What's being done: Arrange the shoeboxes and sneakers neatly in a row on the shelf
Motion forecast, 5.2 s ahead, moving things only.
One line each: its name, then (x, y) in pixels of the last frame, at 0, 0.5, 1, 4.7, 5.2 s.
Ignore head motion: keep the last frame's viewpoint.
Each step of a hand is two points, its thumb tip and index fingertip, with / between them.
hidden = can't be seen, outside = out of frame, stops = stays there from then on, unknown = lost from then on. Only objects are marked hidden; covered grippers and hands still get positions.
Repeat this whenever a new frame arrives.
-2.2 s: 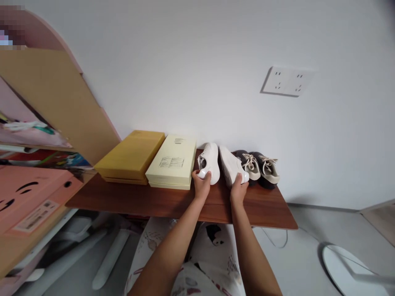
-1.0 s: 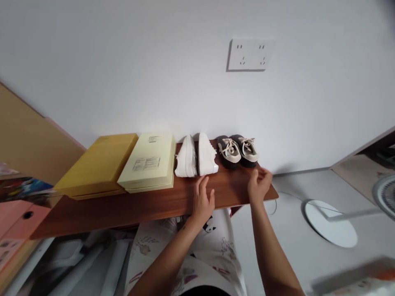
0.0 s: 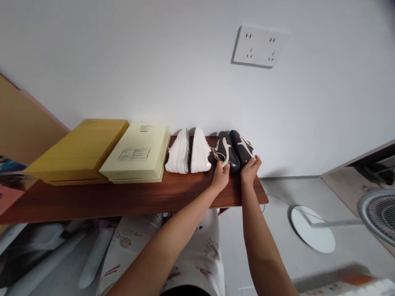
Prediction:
mustard yellow shoebox: (80, 150) (80, 150) (80, 150) (61, 149) (74, 149)
left hand: (227, 164)/(227, 162) (228, 191)/(230, 179) (180, 207)/(187, 207) (22, 155)/(46, 154) (39, 169)/(44, 167)
right hand: (255, 159)/(256, 156) (257, 162)/(260, 160) (261, 170)/(263, 169) (47, 154)/(79, 148) (60, 155)/(87, 147)

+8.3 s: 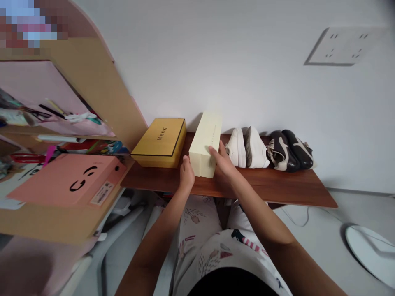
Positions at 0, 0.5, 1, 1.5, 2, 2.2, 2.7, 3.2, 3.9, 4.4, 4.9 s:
cream shoebox: hidden (213, 144) (204, 150) (204, 148) (204, 143) stops

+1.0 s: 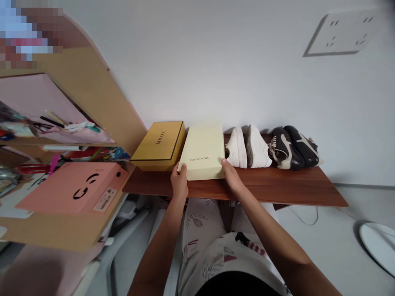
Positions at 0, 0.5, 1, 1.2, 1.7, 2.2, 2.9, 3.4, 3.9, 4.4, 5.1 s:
left hand: (183, 164)/(182, 162) (185, 160)/(182, 157) (185, 160)/(180, 157) (202, 175)/(192, 166) (244, 164)/(228, 155) (245, 163)/(242, 150) (244, 163)/(242, 152) (250, 163)/(250, 151) (295, 167)/(285, 159) (294, 165)/(290, 158) (299, 163)/(300, 154)

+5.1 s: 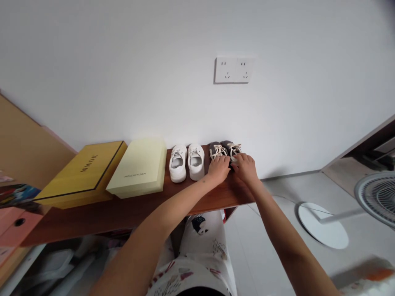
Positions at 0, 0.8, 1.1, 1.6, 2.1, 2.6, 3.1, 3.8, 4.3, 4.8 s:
mustard yellow shoebox: (83, 173) (83, 173) (86, 172) (61, 181) (88, 174) (83, 174) stops
cream shoebox: (138, 168) (138, 168) (138, 170) (130, 173) (148, 169) (142, 171) (140, 167) stops
white sneaker: (178, 163) (178, 163) (178, 163) (178, 163) (178, 163) (178, 163) (177, 160) (184, 157) (180, 160) (180, 160)
white sneaker: (196, 161) (196, 161) (196, 161) (196, 161) (196, 161) (196, 161) (196, 158) (202, 165) stops
black sneaker with cream laces: (233, 152) (233, 157) (233, 157) (233, 157) (233, 157) (233, 157) (233, 157) (233, 157) (233, 157) (242, 151)
left hand: (229, 170)/(229, 162) (70, 198)/(74, 202) (60, 188)/(59, 192) (82, 206)/(78, 201) (99, 206)/(99, 206) (74, 197)/(83, 199) (185, 175)/(183, 168) (178, 167)/(178, 170) (196, 177)/(188, 166) (227, 161)/(226, 161)
right hand: (234, 165)/(234, 158) (139, 199)/(147, 200) (138, 180)/(145, 184) (108, 205)/(102, 200) (133, 200)/(132, 200) (134, 206)/(131, 204) (190, 168)/(201, 163) (206, 173)/(207, 171) (234, 166)/(245, 162) (255, 161)/(253, 163)

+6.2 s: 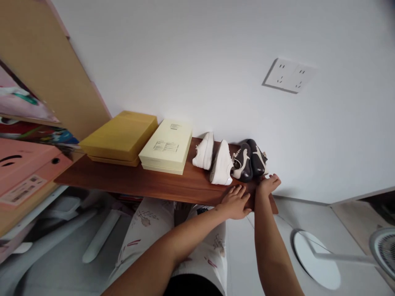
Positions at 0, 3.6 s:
mustard yellow shoebox: (120, 136) (111, 131)
left hand: (252, 212)/(250, 193) (92, 150)/(99, 152)
right hand: (276, 177)/(273, 174) (102, 140)/(128, 136)

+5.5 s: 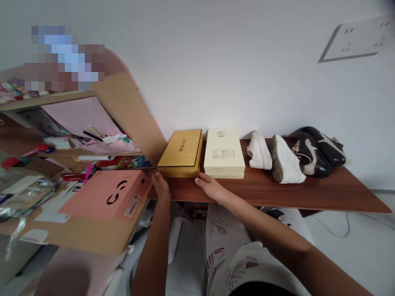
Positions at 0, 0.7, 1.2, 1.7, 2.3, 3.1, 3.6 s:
left hand: (158, 175)/(157, 173) (211, 174)/(211, 167) (208, 171)/(201, 162) (221, 171)/(220, 161) (218, 175)/(218, 166) (209, 170)/(201, 166) (210, 166)/(205, 162)

